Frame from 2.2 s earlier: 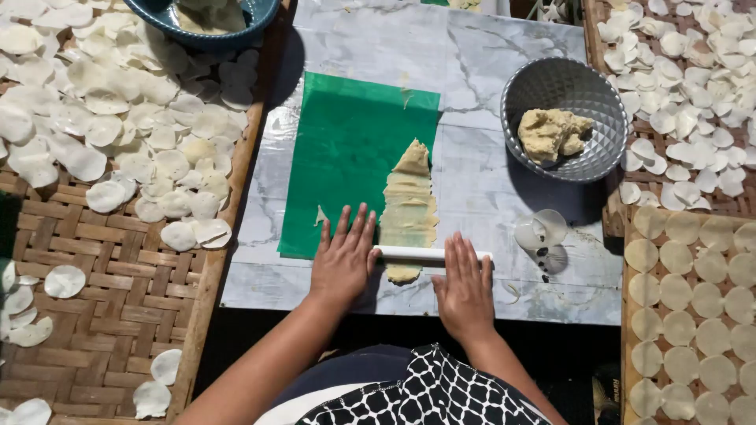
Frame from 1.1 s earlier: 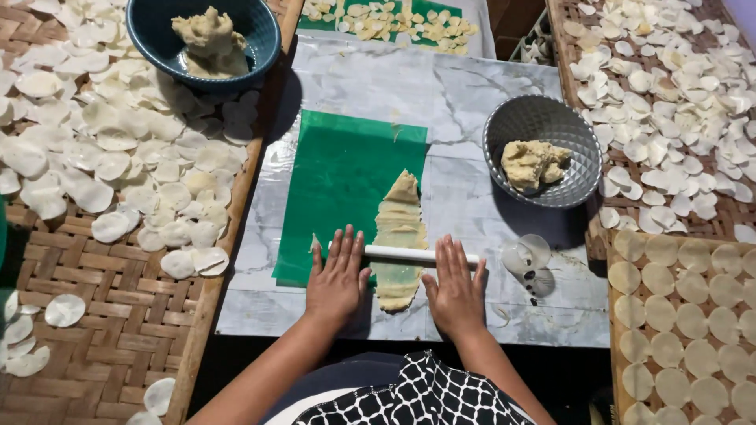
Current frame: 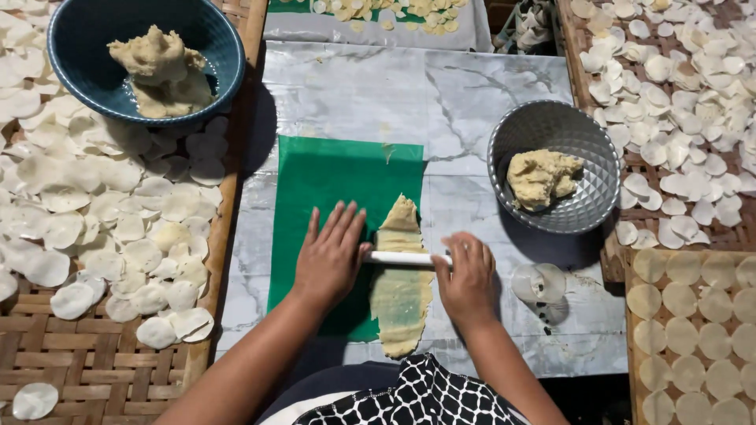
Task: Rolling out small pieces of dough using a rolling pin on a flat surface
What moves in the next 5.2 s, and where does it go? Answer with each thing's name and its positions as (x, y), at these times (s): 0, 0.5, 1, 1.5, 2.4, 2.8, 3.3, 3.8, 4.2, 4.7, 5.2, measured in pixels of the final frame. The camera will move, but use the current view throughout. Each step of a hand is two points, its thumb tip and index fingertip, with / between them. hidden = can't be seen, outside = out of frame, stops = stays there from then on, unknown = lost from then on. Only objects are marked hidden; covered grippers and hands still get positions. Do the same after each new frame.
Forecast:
white rolling pin: (405, 259) (403, 247) (404, 255) (401, 250) (404, 207) (409, 208) (406, 220) (405, 229) (403, 228) (405, 207) (400, 220)
left hand: (369, 247)/(365, 213) (371, 240)/(367, 210) (373, 248)/(367, 213) (379, 236)/(373, 202) (368, 207)/(375, 195) (367, 205)/(378, 195) (377, 219)/(376, 184) (375, 234)/(374, 199) (367, 228)/(369, 210) (378, 185)/(375, 168) (373, 205)/(367, 169)
right hand: (429, 257)/(442, 240) (429, 247)/(445, 217) (425, 253)/(447, 225) (425, 247)/(445, 218) (431, 220)/(427, 199) (435, 223)/(431, 198) (425, 240)/(442, 208) (426, 253)/(445, 218) (431, 243)/(431, 226) (432, 200)/(432, 195) (427, 220)/(441, 191)

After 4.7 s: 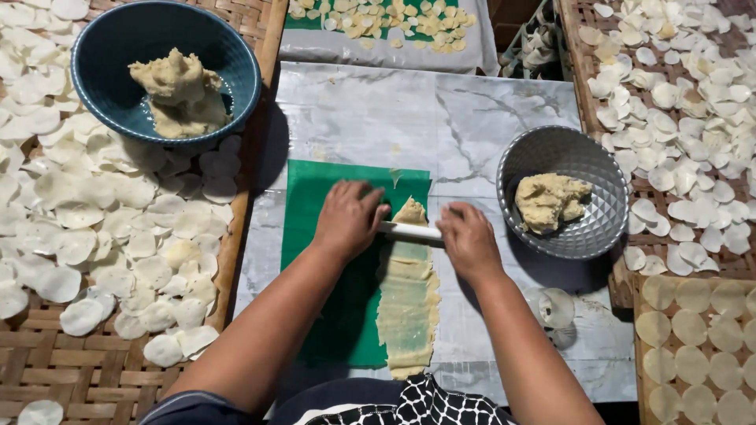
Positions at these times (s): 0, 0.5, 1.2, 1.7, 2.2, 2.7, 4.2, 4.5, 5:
white rolling pin: (411, 231) (406, 246) (411, 267) (407, 251) (407, 276) (405, 260) (408, 213) (405, 205) (407, 201)
left hand: (385, 210)/(382, 192) (379, 231)/(373, 194) (376, 271)/(376, 244) (383, 213)/(372, 180) (377, 268)/(374, 231) (385, 237)/(374, 197) (388, 192)/(379, 161) (376, 178)/(371, 149) (384, 157)/(369, 130)
right hand: (439, 225)/(439, 219) (433, 246)/(448, 217) (444, 282)/(447, 255) (431, 221)/(452, 197) (434, 281)/(446, 251) (429, 253)/(448, 228) (429, 210)/(446, 202) (430, 188)/(452, 166) (431, 180)/(451, 156)

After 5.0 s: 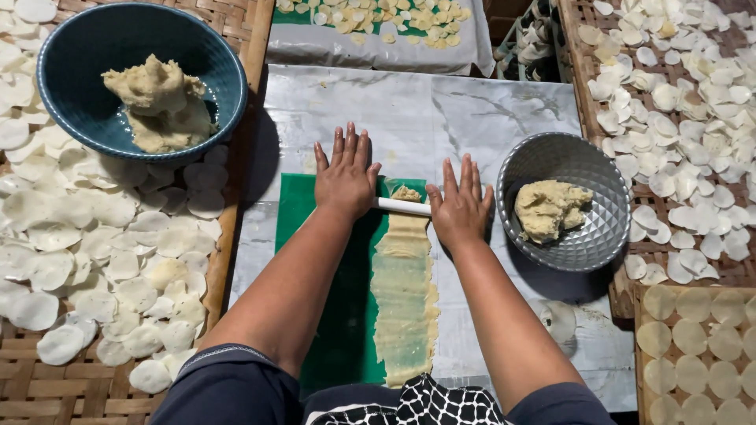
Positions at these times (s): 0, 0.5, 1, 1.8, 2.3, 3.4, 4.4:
white rolling pin: (403, 207) (405, 224) (404, 217) (406, 206) (406, 210) (408, 200) (411, 200)
left hand: (380, 162)/(364, 134) (376, 188)/(360, 159) (379, 186)/(362, 150) (379, 171)/(363, 141) (381, 177)/(364, 143) (374, 184)/(368, 155) (375, 174)/(367, 141)
right hand: (428, 185)/(447, 160) (437, 209)/(447, 220) (434, 203)/(452, 178) (435, 188)/(454, 166) (432, 203)/(450, 175) (445, 213)/(442, 192) (435, 205)/(458, 177)

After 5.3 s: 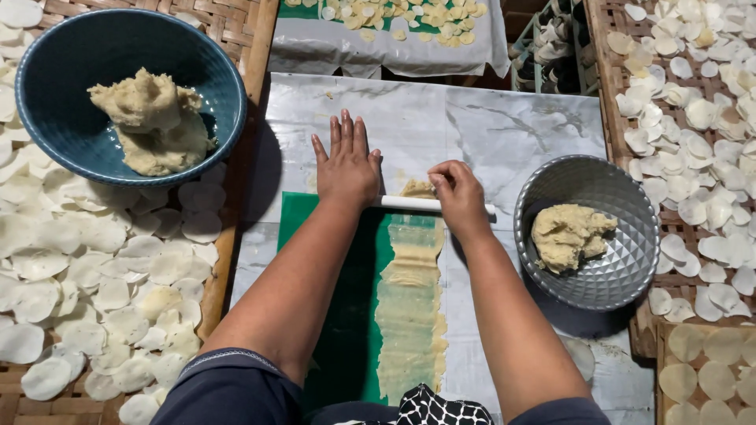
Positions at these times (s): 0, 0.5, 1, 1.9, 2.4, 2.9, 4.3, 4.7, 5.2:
white rolling pin: (419, 204) (412, 226) (406, 261) (395, 263) (402, 289) (389, 306) (399, 353) (405, 349) (403, 367)
left hand: (377, 149)/(357, 120) (380, 171)/(356, 140) (374, 222)/(357, 186) (365, 221)/(353, 185) (363, 261)/(349, 216) (351, 298)/(343, 260) (363, 333)/(348, 293) (361, 314)/(342, 275) (361, 344)/(347, 301)
right hand: (429, 179)/(429, 175) (445, 244)/(452, 226) (432, 265)/(450, 231) (424, 253)/(447, 224) (435, 273)/(449, 247) (422, 305)/(441, 272) (434, 344)/(454, 311) (436, 368)/(434, 343) (446, 362)/(464, 329)

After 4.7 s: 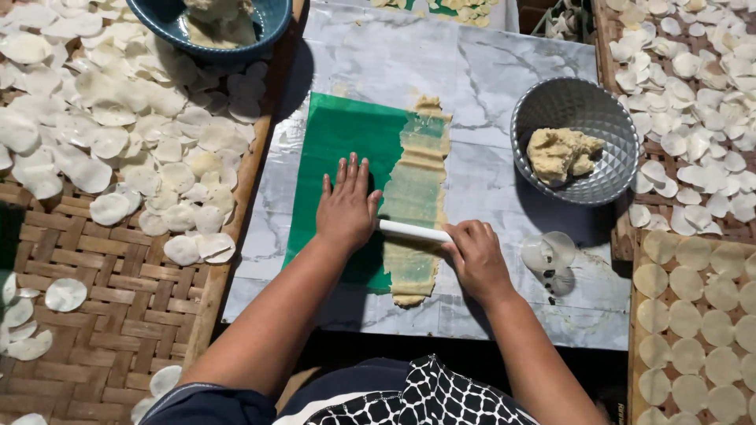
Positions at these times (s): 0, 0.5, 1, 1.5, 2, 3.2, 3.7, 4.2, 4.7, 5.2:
white rolling pin: (415, 230) (412, 243) (416, 244) (413, 261) (414, 266) (409, 238) (404, 218) (403, 221) (405, 201) (413, 173)
left hand: (379, 193)/(363, 163) (377, 216)/(368, 179) (373, 228)/(365, 190) (375, 236)/(363, 198) (379, 249)/(373, 214) (379, 202)/(367, 167) (373, 187)/(362, 157) (377, 191)/(366, 157) (376, 195)/(365, 162) (387, 132)/(374, 97)
right hand: (441, 247)/(441, 228) (450, 243)/(468, 218) (449, 250)/(467, 224) (449, 250)/(466, 222) (450, 258)/(468, 233) (443, 211)/(465, 191) (432, 193)/(451, 170) (433, 200)/(450, 177) (436, 211)/(456, 182) (447, 154)/(464, 127)

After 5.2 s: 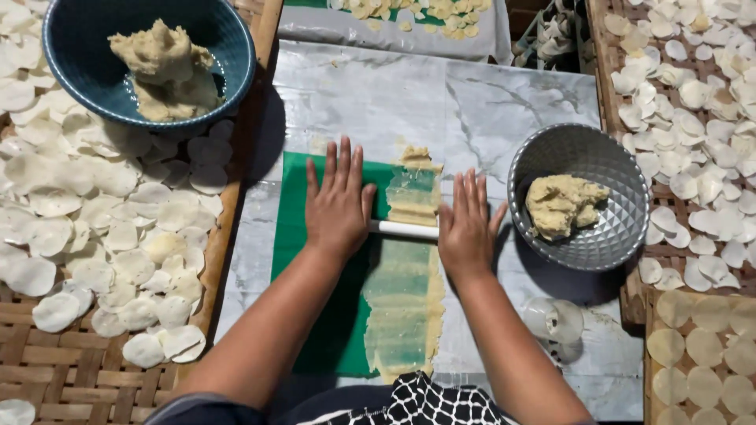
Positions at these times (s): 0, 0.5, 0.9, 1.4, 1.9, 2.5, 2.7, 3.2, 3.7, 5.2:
white rolling pin: (404, 229) (405, 211) (413, 217) (401, 202) (412, 203) (416, 182) (413, 170) (413, 166) (414, 164) (415, 180)
left hand: (374, 188)/(359, 149) (377, 174)/(366, 138) (384, 203)/(374, 163) (381, 199)/(377, 162) (387, 183)/(379, 147) (387, 163)/(381, 136) (385, 144)/(378, 115) (383, 135)/(373, 105) (388, 121)/(371, 90) (388, 157)/(382, 122)
right hand: (440, 206)/(458, 176) (430, 193)/(457, 164) (434, 235)/(444, 217) (433, 224)/(456, 189) (431, 209)/(456, 175) (442, 191)/(462, 157) (442, 161)/(459, 140) (440, 143)/(462, 124) (445, 130)/(463, 111) (446, 175)/(464, 148)

